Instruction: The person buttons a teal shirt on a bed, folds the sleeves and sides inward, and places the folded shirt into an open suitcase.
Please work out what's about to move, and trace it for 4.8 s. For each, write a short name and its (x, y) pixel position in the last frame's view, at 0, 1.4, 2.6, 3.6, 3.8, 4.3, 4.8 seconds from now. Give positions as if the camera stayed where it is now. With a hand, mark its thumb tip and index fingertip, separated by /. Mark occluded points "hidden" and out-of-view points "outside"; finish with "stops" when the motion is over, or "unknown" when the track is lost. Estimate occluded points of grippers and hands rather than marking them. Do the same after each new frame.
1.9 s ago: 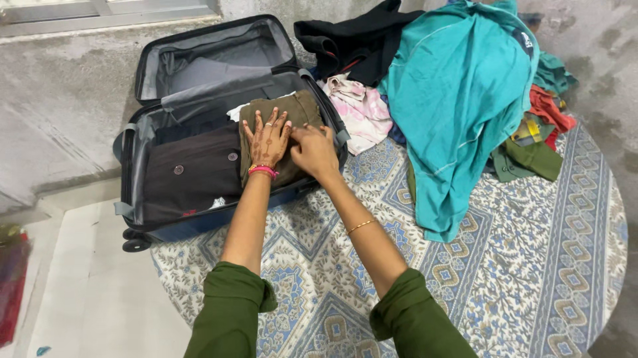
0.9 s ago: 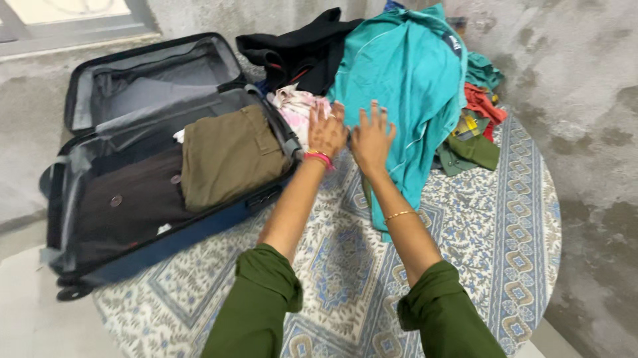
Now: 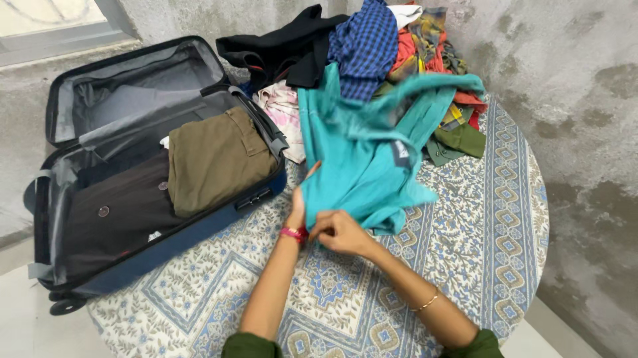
teal checked shirt: (369, 154) (338, 187) (364, 242) (358, 244) (348, 256) stops
left hand: (315, 175)/(323, 159) (301, 177)/(307, 163) (311, 195)/(298, 173) (295, 178)/(294, 165) (304, 197)/(311, 180) (302, 205)/(306, 199) (342, 203)/(337, 189)
right hand: (324, 238)/(313, 236) (358, 202)/(372, 161) (389, 183)/(393, 166) (400, 182)/(396, 178) (403, 179)/(398, 178) (396, 186)/(403, 169) (366, 201)/(358, 191)

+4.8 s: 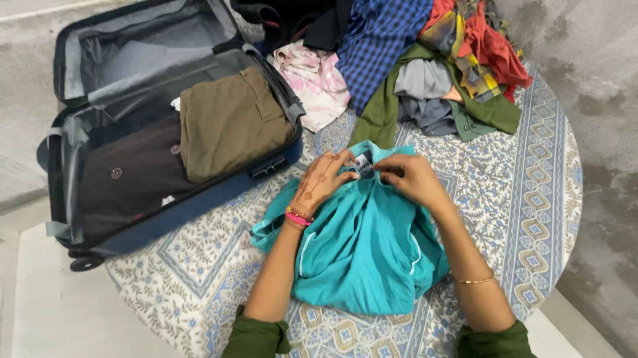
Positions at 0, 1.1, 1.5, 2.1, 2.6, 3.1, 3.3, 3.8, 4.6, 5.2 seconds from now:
teal checked shirt: (361, 234) (352, 240) (352, 241) (354, 244) stops
left hand: (357, 177)/(353, 162) (352, 175)/(350, 172) (351, 174)/(351, 172) (353, 187)/(348, 176) (347, 188)/(346, 178) (347, 186)/(344, 180) (344, 186)/(337, 167) (338, 185)/(328, 171) (348, 195)/(345, 183) (349, 197)/(347, 184)
right hand: (382, 176)/(375, 165) (358, 183)/(360, 174) (358, 182)/(360, 172) (358, 185)/(358, 176) (355, 186)/(357, 173) (354, 184)/(356, 171) (350, 189)/(356, 161) (346, 196)/(348, 155) (359, 193)/(357, 181) (356, 195)/(350, 170)

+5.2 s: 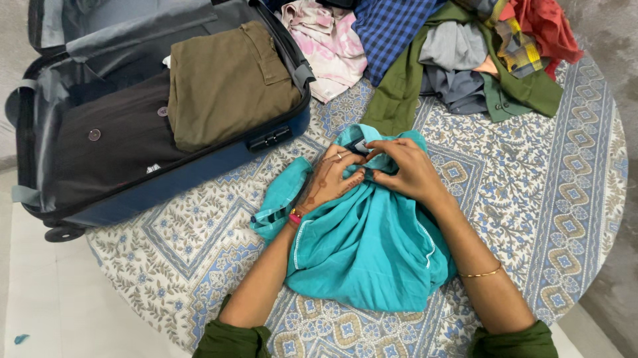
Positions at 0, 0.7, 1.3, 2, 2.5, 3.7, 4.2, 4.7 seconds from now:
teal checked shirt: (364, 232) (362, 232) (370, 226) (376, 238) (374, 237) (367, 237) (365, 239) (372, 236)
left hand: (365, 176)/(364, 162) (359, 166)/(357, 157) (355, 185)/(348, 176) (367, 222)/(368, 213) (373, 224)/(369, 214) (365, 220)/(363, 212) stops
right hand: (374, 175)/(369, 146) (365, 172)/(369, 130) (398, 187)/(395, 173) (387, 223)/(388, 215) (382, 219)/(384, 215) (371, 224)/(373, 216) (368, 225)/(371, 220) (377, 218)/(373, 219)

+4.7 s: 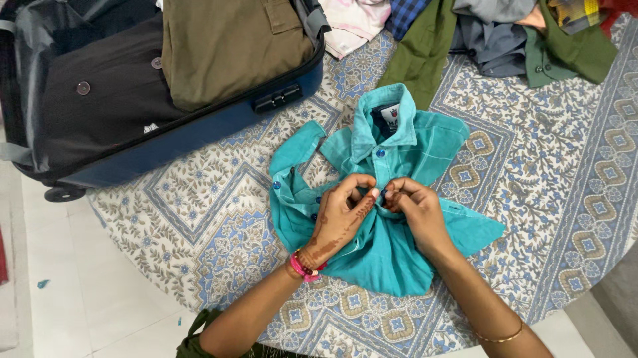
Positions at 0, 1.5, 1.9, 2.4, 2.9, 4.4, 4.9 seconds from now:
teal checked shirt: (383, 211) (453, 189) (419, 189) (441, 179) (409, 217) (413, 188) (407, 188)
left hand: (376, 194)/(372, 184) outside (333, 195)/(307, 149) (348, 234)/(357, 217) (374, 149)/(365, 130) (381, 176)/(376, 156) (389, 203)/(391, 196)
right hand: (390, 193)/(386, 194) outside (488, 186)/(533, 149) (498, 251)/(493, 223) (531, 149)/(556, 115) (403, 191)/(416, 179) (416, 173)/(414, 171)

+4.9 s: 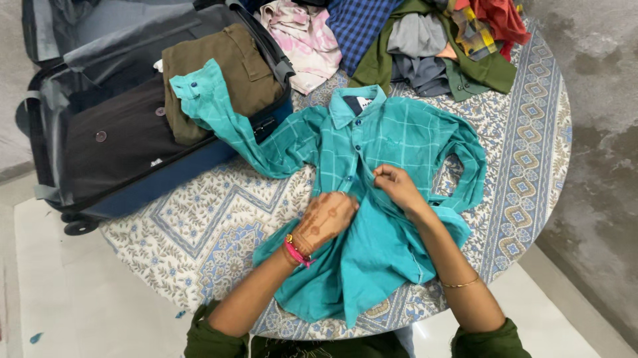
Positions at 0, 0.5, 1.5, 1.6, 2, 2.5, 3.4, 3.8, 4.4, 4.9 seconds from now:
left hand: (352, 205)/(353, 199) (352, 184)/(348, 175) (353, 177)/(353, 174) (353, 177)/(352, 173) (351, 176)/(351, 173) (350, 179)/(350, 174) (347, 178)/(341, 175) (335, 187)/(333, 180) (350, 223)/(350, 209) (351, 220)/(348, 211)
right hand: (374, 180)/(372, 178) (365, 183)/(365, 182) (360, 180)/(365, 174) (359, 180)/(364, 174) (360, 180)/(363, 174) (358, 183)/(359, 178) (353, 184)/(353, 177) (362, 195)/(368, 190) (360, 220)/(364, 216) (358, 221)/(362, 216)

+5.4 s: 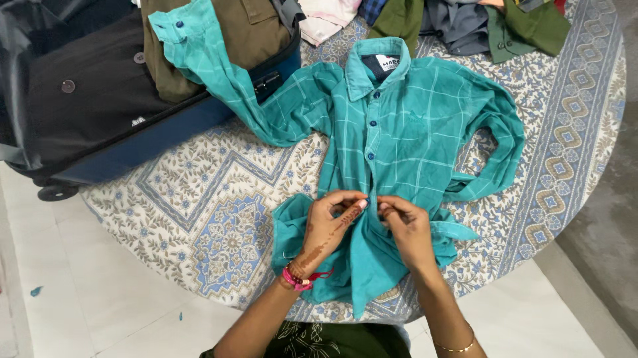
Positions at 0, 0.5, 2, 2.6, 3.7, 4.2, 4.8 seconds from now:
teal checked shirt: (381, 171) (383, 176) (379, 171) (395, 134) (392, 119) (381, 140) (383, 153)
left hand: (363, 204)/(363, 198) (365, 207)/(363, 200) (321, 102)/(308, 77) (327, 26)/outside (279, 190)/(274, 168) (315, 234)/(291, 198) (297, 255)/(304, 247)
right hand: (383, 206)/(376, 201) (369, 212)/(373, 204) (463, 95)/(484, 76) (537, 27)/(552, 14) (491, 198)/(490, 190) (438, 220)/(486, 194) (403, 285)/(406, 273)

